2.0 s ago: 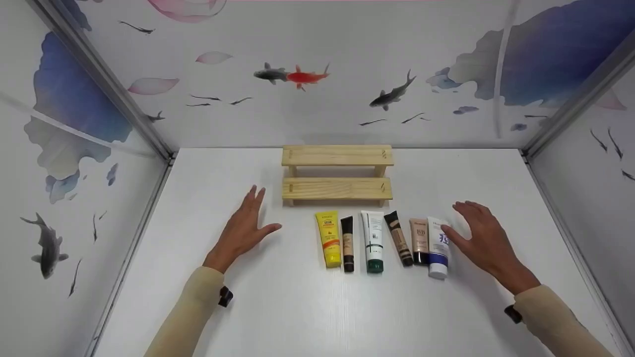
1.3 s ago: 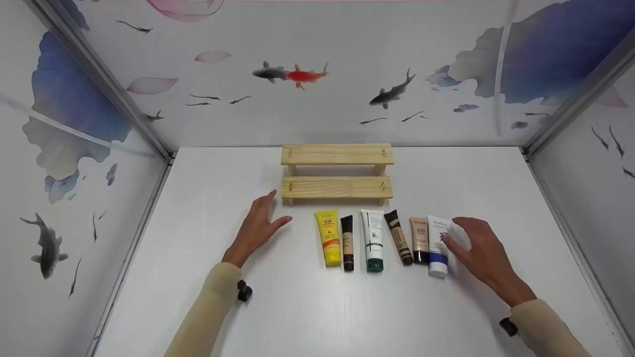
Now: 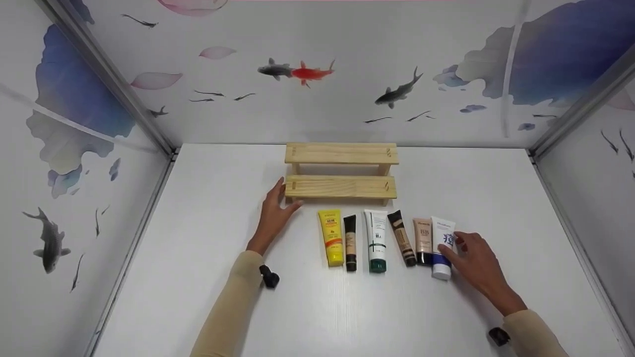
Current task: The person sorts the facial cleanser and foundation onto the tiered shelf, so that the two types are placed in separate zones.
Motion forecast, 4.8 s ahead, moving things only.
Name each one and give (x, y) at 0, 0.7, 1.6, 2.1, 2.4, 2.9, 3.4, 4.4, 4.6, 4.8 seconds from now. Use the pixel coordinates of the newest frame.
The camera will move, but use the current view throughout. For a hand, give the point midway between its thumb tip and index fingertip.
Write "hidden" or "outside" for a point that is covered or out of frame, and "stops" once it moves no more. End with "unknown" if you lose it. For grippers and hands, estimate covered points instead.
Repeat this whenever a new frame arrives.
white and blue cleanser tube: (443, 248) (442, 248) (445, 248) (447, 234) (444, 219) (438, 203) (430, 194) (408, 172) (404, 169) (397, 165)
right hand: (450, 240) (447, 245) (450, 244) (452, 232) (449, 219) (442, 206) (434, 197) (412, 176) (407, 173) (400, 168)

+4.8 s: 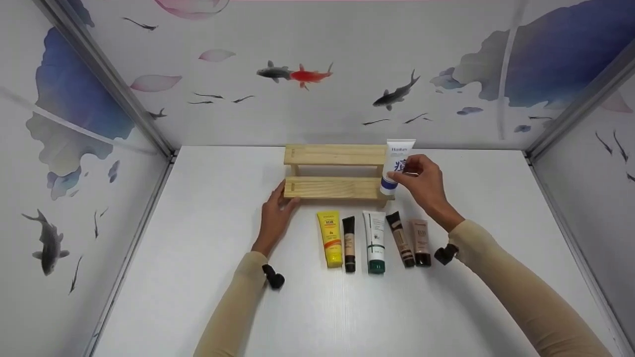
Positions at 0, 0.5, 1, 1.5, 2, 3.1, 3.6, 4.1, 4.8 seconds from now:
white and blue cleanser tube: (395, 167) (380, 156) (371, 148) (351, 142) (339, 137) (314, 135) stops
right hand: (399, 170) (384, 161) (374, 152) (355, 147) (344, 142) (320, 138) (317, 138) (317, 137) (328, 146)

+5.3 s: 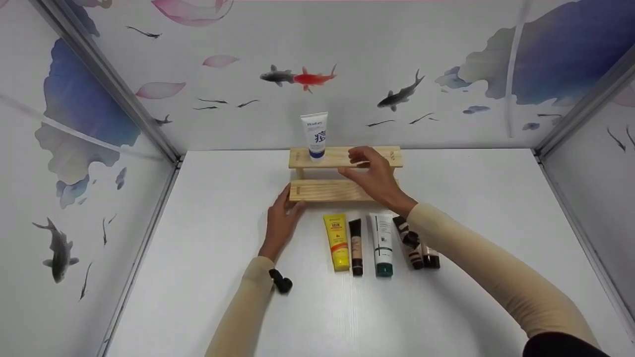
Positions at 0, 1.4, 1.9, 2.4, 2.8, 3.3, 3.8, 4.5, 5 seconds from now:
white cleanser tube with green cap: (382, 245) (382, 245) (382, 245) (383, 244) (381, 244) (379, 244) (377, 243) (379, 239) (386, 225)
right hand: (348, 163) (377, 217) (389, 228) (391, 238) (388, 240) (381, 241) (379, 244) (382, 239) (389, 225)

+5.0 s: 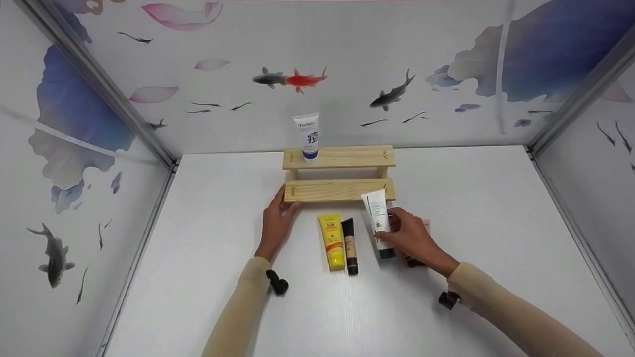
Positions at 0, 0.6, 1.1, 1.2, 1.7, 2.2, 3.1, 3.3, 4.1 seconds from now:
white cleanser tube with green cap: (380, 224) (387, 206) (392, 193) (393, 190) (391, 175) (386, 164) (371, 152) (368, 150) (356, 137)
right hand: (383, 224) (391, 207) (396, 193) (397, 190) (396, 177) (390, 166) (375, 155) (373, 152) (360, 140)

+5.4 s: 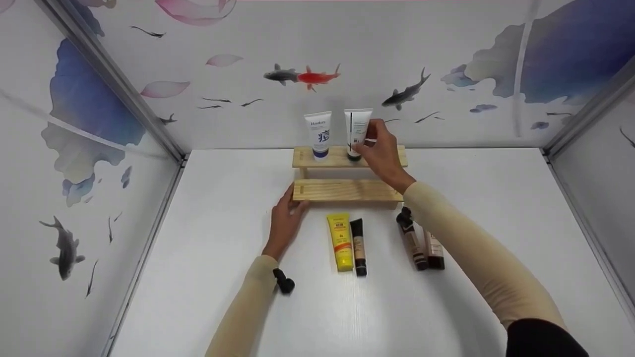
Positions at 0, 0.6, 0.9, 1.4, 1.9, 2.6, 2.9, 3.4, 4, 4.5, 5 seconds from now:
right hand: (361, 138) (360, 140) (366, 145) (370, 159) (368, 177) (361, 201) (358, 212) (352, 221) (348, 220) (344, 221) (338, 223)

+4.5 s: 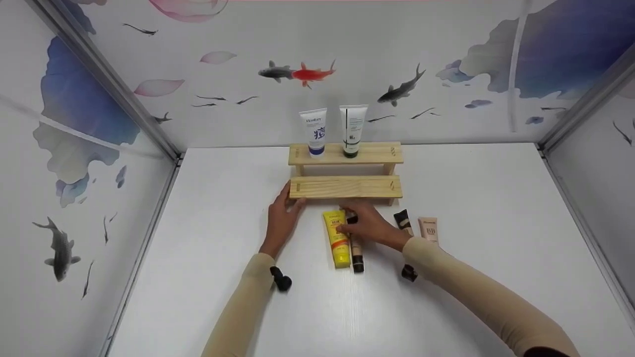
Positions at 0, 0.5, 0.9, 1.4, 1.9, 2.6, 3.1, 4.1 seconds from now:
yellow tube: (337, 238) (332, 240) (331, 241) (329, 241) (328, 242) (328, 245) (339, 230) (366, 209)
right hand: (341, 218) (334, 221) (331, 225) (330, 237) (327, 236) (327, 238) (340, 224) (372, 202)

